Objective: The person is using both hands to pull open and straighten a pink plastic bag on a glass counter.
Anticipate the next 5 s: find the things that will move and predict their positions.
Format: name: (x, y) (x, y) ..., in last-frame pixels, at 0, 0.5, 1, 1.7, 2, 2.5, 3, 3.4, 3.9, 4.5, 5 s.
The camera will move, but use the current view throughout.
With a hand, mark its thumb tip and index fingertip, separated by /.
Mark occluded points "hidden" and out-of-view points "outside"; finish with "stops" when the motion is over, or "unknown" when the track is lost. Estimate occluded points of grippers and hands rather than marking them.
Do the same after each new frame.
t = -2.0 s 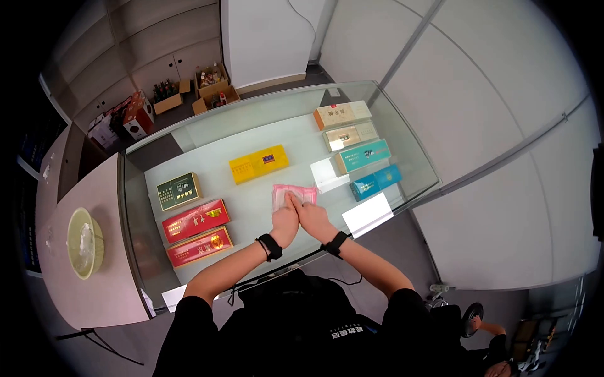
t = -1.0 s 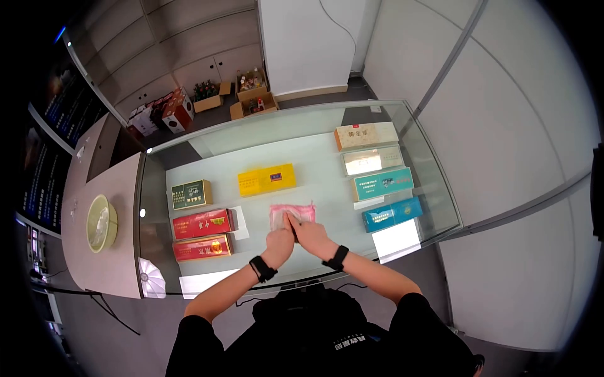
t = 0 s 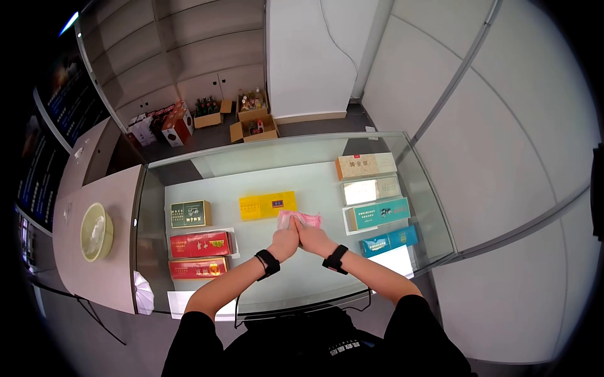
pink and white cloth: (299, 221) (297, 199) (297, 162) (295, 133) (299, 141) (311, 209) (314, 233) (317, 245) (320, 278) (320, 290) (348, 278)
left hand: (293, 234)/(290, 213) (289, 215)/(290, 194) (292, 173)/(290, 156) (291, 137)/(289, 133) (294, 148)/(293, 137) (303, 221)/(303, 202) (305, 247)/(306, 228) (309, 258)/(309, 238) (312, 292)/(312, 271) (314, 303)/(314, 285) (343, 292)/(344, 274)
right hand: (298, 235)/(294, 213) (297, 213)/(295, 197) (297, 168)/(295, 161) (296, 133)/(295, 134) (301, 147)/(298, 138) (312, 223)/(311, 206) (313, 248)/(313, 230) (315, 257)/(316, 240) (321, 290)/(320, 275) (323, 303)/(321, 287) (352, 290)/(349, 273)

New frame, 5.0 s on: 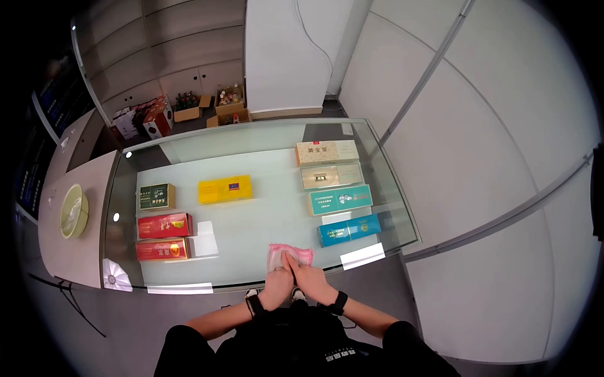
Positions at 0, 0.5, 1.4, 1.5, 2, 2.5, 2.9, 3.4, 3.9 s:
pink and white cloth: (290, 257) (290, 252) (285, 241) (285, 239) (284, 211) (282, 193) (279, 185) (280, 174) (279, 177)
left hand: (286, 272)/(285, 251) (285, 268)/(282, 246) (278, 257)/(277, 234) (279, 253)/(276, 229) (278, 225)/(275, 203) (276, 205)/(274, 184) (274, 199)/(271, 179) (276, 186)/(272, 167) (273, 188)/(271, 169)
right hand: (295, 270)/(291, 252) (297, 264)/(289, 247) (289, 254)/(285, 235) (288, 253)/(284, 233) (285, 222)/(283, 206) (281, 205)/(281, 185) (281, 197)/(279, 180) (281, 183)/(278, 167) (280, 186)/(279, 170)

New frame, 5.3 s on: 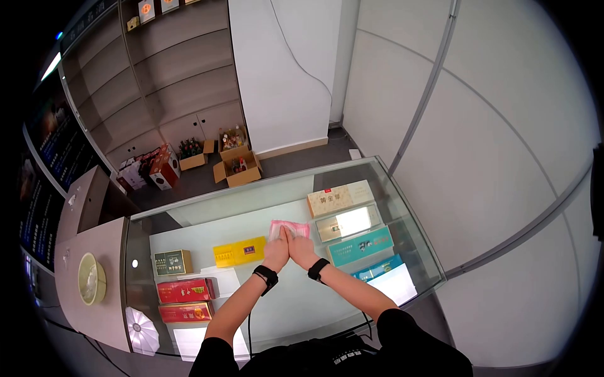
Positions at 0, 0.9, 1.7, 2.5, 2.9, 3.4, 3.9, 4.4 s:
pink and white cloth: (289, 231) (288, 230) (295, 255) (303, 243) (303, 231) (296, 197) (294, 196) (305, 244)
left hand: (285, 241)/(280, 224) (285, 240)/(281, 223) (289, 272)/(286, 251) (297, 252)/(293, 232) (299, 243)/(295, 224) (291, 207)/(288, 191) (289, 205)/(285, 189) (298, 257)/(295, 237)
right hand: (290, 238)/(288, 224) (290, 239)/(288, 224) (298, 268)/(295, 250) (305, 254)/(302, 235) (305, 239)/(302, 221) (296, 204)/(295, 193) (296, 202)/(292, 190) (306, 255)/(303, 238)

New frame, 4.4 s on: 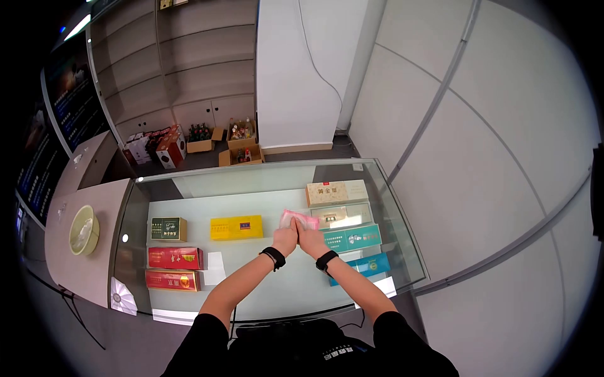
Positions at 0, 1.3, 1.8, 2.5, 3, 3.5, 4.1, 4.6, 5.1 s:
pink and white cloth: (299, 221) (304, 252) (303, 255) (304, 252) (306, 247) (316, 257) (320, 254) (321, 254) (321, 268)
left hand: (291, 234)/(291, 214) (295, 263)/(295, 244) (295, 266)/(295, 246) (298, 262)/(296, 242) (300, 257)/(296, 239) (310, 267)/(306, 247) (315, 266)/(312, 246) (314, 265)/(314, 245) (315, 281)/(314, 261)
right hand: (299, 233)/(298, 216) (303, 260)/(303, 245) (304, 264)/(303, 248) (305, 259)/(304, 244) (306, 254)/(304, 240) (317, 265)/(315, 250) (322, 264)/(320, 248) (323, 263)/(321, 246) (324, 281)/(321, 262)

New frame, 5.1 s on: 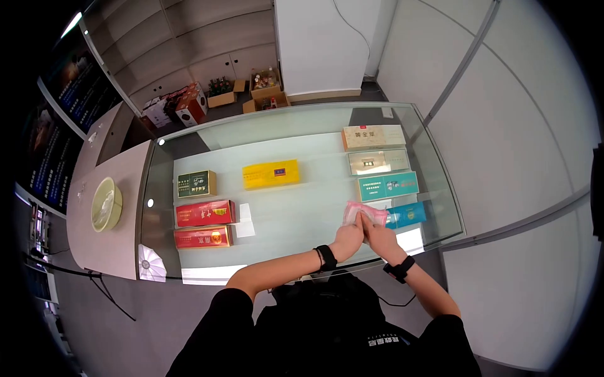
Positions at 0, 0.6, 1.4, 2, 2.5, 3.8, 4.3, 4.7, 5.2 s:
pink and white cloth: (365, 216) (371, 185) (366, 151) (354, 111) (351, 105) (373, 143) (374, 149) (377, 153) (377, 157)
left hand: (358, 230)/(358, 208) (365, 199)/(363, 178) (362, 164)/(358, 143) (351, 120)/(347, 104) (347, 112)/(345, 99) (366, 153)/(364, 136) (369, 161)/(367, 142) (372, 164)/(370, 145) (371, 166)/(370, 148)
right hand: (367, 229)/(365, 209) (374, 199)/(368, 179) (367, 159)/(363, 145) (355, 113)/(350, 110) (353, 107)/(349, 103) (373, 147)/(371, 136) (375, 157)/(373, 144) (377, 161)/(375, 148) (378, 163)/(377, 149)

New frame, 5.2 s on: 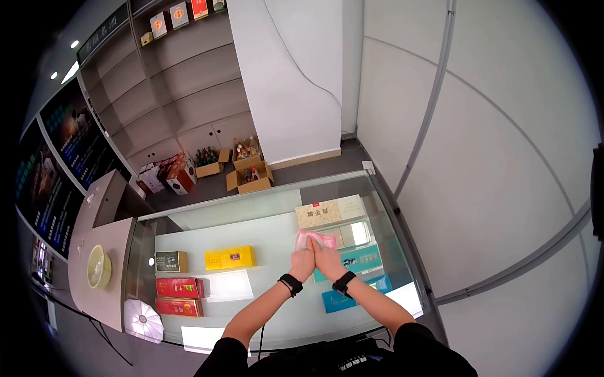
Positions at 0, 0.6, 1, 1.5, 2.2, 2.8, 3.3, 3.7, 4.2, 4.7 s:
pink and white cloth: (315, 242) (315, 241) (316, 241) (315, 241) (316, 241) (315, 242) (316, 245) (316, 240) (325, 270) (327, 294)
left hand: (311, 252)/(308, 234) (310, 252)/(307, 235) (310, 252)/(308, 235) (310, 252)/(307, 235) (310, 252)/(308, 235) (310, 253)/(308, 235) (311, 256)/(308, 238) (312, 250)/(307, 232) (319, 280)/(315, 260) (319, 307)/(317, 288)
right hand: (316, 250)/(314, 235) (317, 250)/(314, 235) (317, 250)/(315, 235) (317, 251)/(315, 236) (318, 251)/(315, 236) (317, 251)/(315, 235) (318, 255)/(314, 238) (316, 246)/(314, 232) (326, 279)/(322, 263) (330, 305)/(326, 288)

